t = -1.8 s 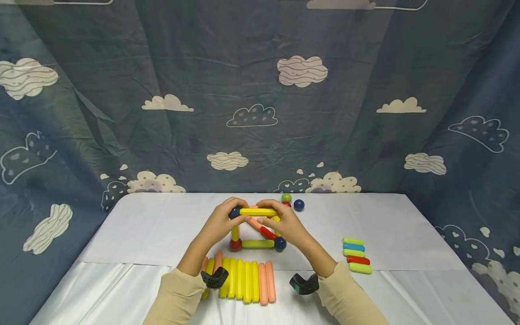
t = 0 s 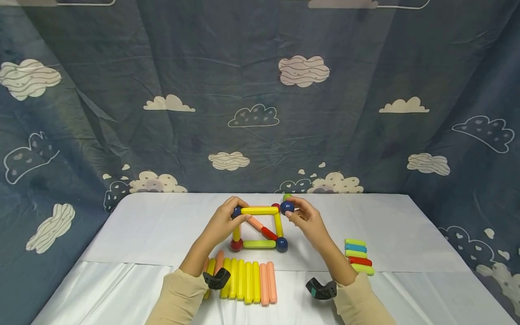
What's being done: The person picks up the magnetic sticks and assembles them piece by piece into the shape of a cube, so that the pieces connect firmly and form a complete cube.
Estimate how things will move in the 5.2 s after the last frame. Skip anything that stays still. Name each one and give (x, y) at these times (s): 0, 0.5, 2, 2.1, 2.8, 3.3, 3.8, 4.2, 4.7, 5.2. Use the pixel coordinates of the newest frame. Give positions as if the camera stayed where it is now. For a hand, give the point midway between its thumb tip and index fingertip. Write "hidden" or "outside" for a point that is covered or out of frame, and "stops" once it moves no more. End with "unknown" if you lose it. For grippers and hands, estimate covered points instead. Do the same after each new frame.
long pink magnetic stick: (271, 282) (271, 282) (285, 230) stops
long green magnetic stick: hidden hidden hidden hidden hidden (192, 279) (188, 282) (186, 264) (205, 240) (239, 237)
short green magnetic stick: (362, 269) (362, 269) (362, 269) (362, 269) (362, 269) (363, 270) (363, 271) (342, 267) (292, 252) (269, 241)
left hand: (257, 212) (257, 212) (257, 211) (256, 212) (253, 207) (219, 238) (208, 268) (201, 247) (212, 234) (243, 234)
right hand: (293, 205) (298, 219) (290, 225) (289, 225) (292, 219) (342, 248) (361, 270) (341, 263) (294, 250) (275, 241)

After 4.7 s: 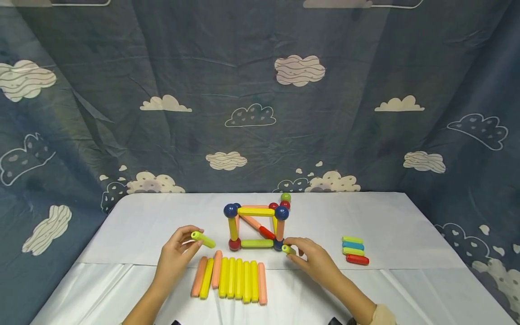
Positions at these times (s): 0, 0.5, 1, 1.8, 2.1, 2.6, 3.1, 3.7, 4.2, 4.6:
long yellow magnetic stick: (256, 211) (256, 211) (256, 211) (257, 211) (257, 212) (257, 213) (255, 210) (248, 203) (248, 200) (247, 196)
dark blue magnetic ball: (281, 213) (281, 213) (281, 213) (281, 213) (281, 213) (282, 211) (279, 213) (265, 216) stops
long pink magnetic stick: (280, 230) (280, 230) (280, 230) (280, 230) (280, 230) (281, 226) (278, 230) (264, 234) stops
long green magnetic stick: (203, 239) (237, 237) (254, 236) (250, 228) (251, 226) (251, 226) (250, 224) (244, 213) (245, 212) (240, 201)
short green magnetic stick: (289, 250) (267, 240) (273, 241) (267, 236) (267, 236) (269, 237) (266, 237) (255, 233) (252, 231) hidden
left hand: (210, 234) (240, 233) (257, 233) (249, 213) (248, 213) (248, 213) (245, 206) (244, 185) (247, 188) (276, 213)
right hand: (292, 249) (272, 240) (271, 238) (264, 233) (264, 231) (284, 214) (283, 215) (271, 218) (288, 215) (296, 226)

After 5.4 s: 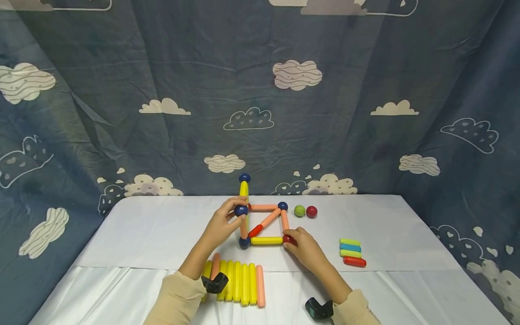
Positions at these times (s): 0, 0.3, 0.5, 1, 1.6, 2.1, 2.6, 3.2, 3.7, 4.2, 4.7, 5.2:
long pink magnetic stick: (260, 285) (260, 285) (260, 285) (260, 285) (272, 220) (267, 211) stops
left hand: (254, 209) (254, 209) (254, 209) (253, 208) (255, 208) (260, 207) (265, 209) stops
right hand: (290, 238) (288, 238) (276, 251) (263, 277) (273, 219) (272, 211) (290, 209) (307, 211) (306, 202) (300, 204) (293, 236) (261, 273)

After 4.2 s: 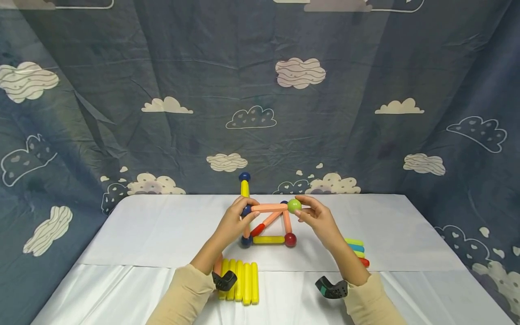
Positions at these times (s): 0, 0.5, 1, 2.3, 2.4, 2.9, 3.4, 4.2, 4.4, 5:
long yellow magnetic stick: (254, 283) (254, 283) (254, 283) (293, 226) stops
long pink magnetic stick: hidden hidden hidden hidden hidden hidden (201, 274) (203, 279) (210, 280) (221, 268)
short red magnetic stick: (364, 263) (364, 263) (364, 263) (364, 263) (364, 263) (364, 263) (364, 263) (357, 263) (356, 264) (321, 251)
left hand: (267, 208) (267, 208) (267, 209) (267, 208) (267, 209) (269, 207) (251, 206) (219, 269) (227, 270) (237, 254)
right hand: (302, 203) (296, 235) (263, 272) (298, 219) (298, 219) (301, 212) (314, 223) (356, 260) (355, 261) (322, 250)

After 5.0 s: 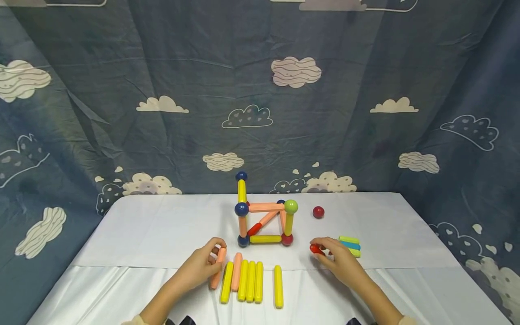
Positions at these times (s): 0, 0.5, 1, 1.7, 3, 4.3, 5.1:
long yellow magnetic stick: (242, 190) (242, 190) (242, 190) (242, 190) (242, 190) (247, 185) (264, 179)
dark blue magnetic ball: (241, 209) (241, 209) (241, 209) (241, 209) (242, 209) (241, 202) (245, 183)
long pink magnetic stick: (243, 227) (243, 227) hidden hidden hidden hidden (272, 226)
long green magnetic stick: hidden hidden hidden hidden hidden (254, 189) (269, 189)
long pink magnetic stick: (266, 207) (266, 207) (266, 207) (266, 207) (266, 207) (264, 205) (255, 198)
green magnetic ball: (291, 207) (291, 207) (291, 207) (291, 207) (291, 207) (287, 210) (267, 216)
long yellow magnetic stick: (288, 225) (288, 225) (288, 225) (288, 225) (288, 225) (285, 230) (263, 234)
long pink magnetic stick: (218, 268) (237, 237) (256, 229) (255, 231) (261, 222) (257, 217) (251, 209)
short red magnetic stick: (317, 249) (280, 234) (277, 234) (276, 233) (277, 231) (274, 233) (257, 231)
left hand: (233, 254) (244, 231) (260, 228) (268, 226) (256, 209) (254, 201) (252, 182)
right hand: (318, 249) (284, 234) (280, 232) (279, 233) (274, 226) (292, 211) (274, 216)

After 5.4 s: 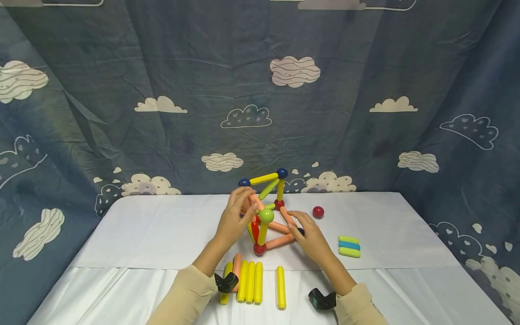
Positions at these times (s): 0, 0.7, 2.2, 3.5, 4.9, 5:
long pink magnetic stick: (256, 200) (247, 189) stops
green magnetic ball: (266, 216) (249, 209) (245, 210) stops
long yellow magnetic stick: (262, 234) (253, 230) (244, 230) stops
long yellow magnetic stick: (281, 287) (281, 287) (281, 287) (279, 227) (268, 209) (268, 209)
left hand: (265, 198) (262, 205) (255, 207) (255, 207) (266, 209) (266, 209)
right hand: (294, 219) (297, 233) (285, 256) (285, 227) (306, 204) (312, 204)

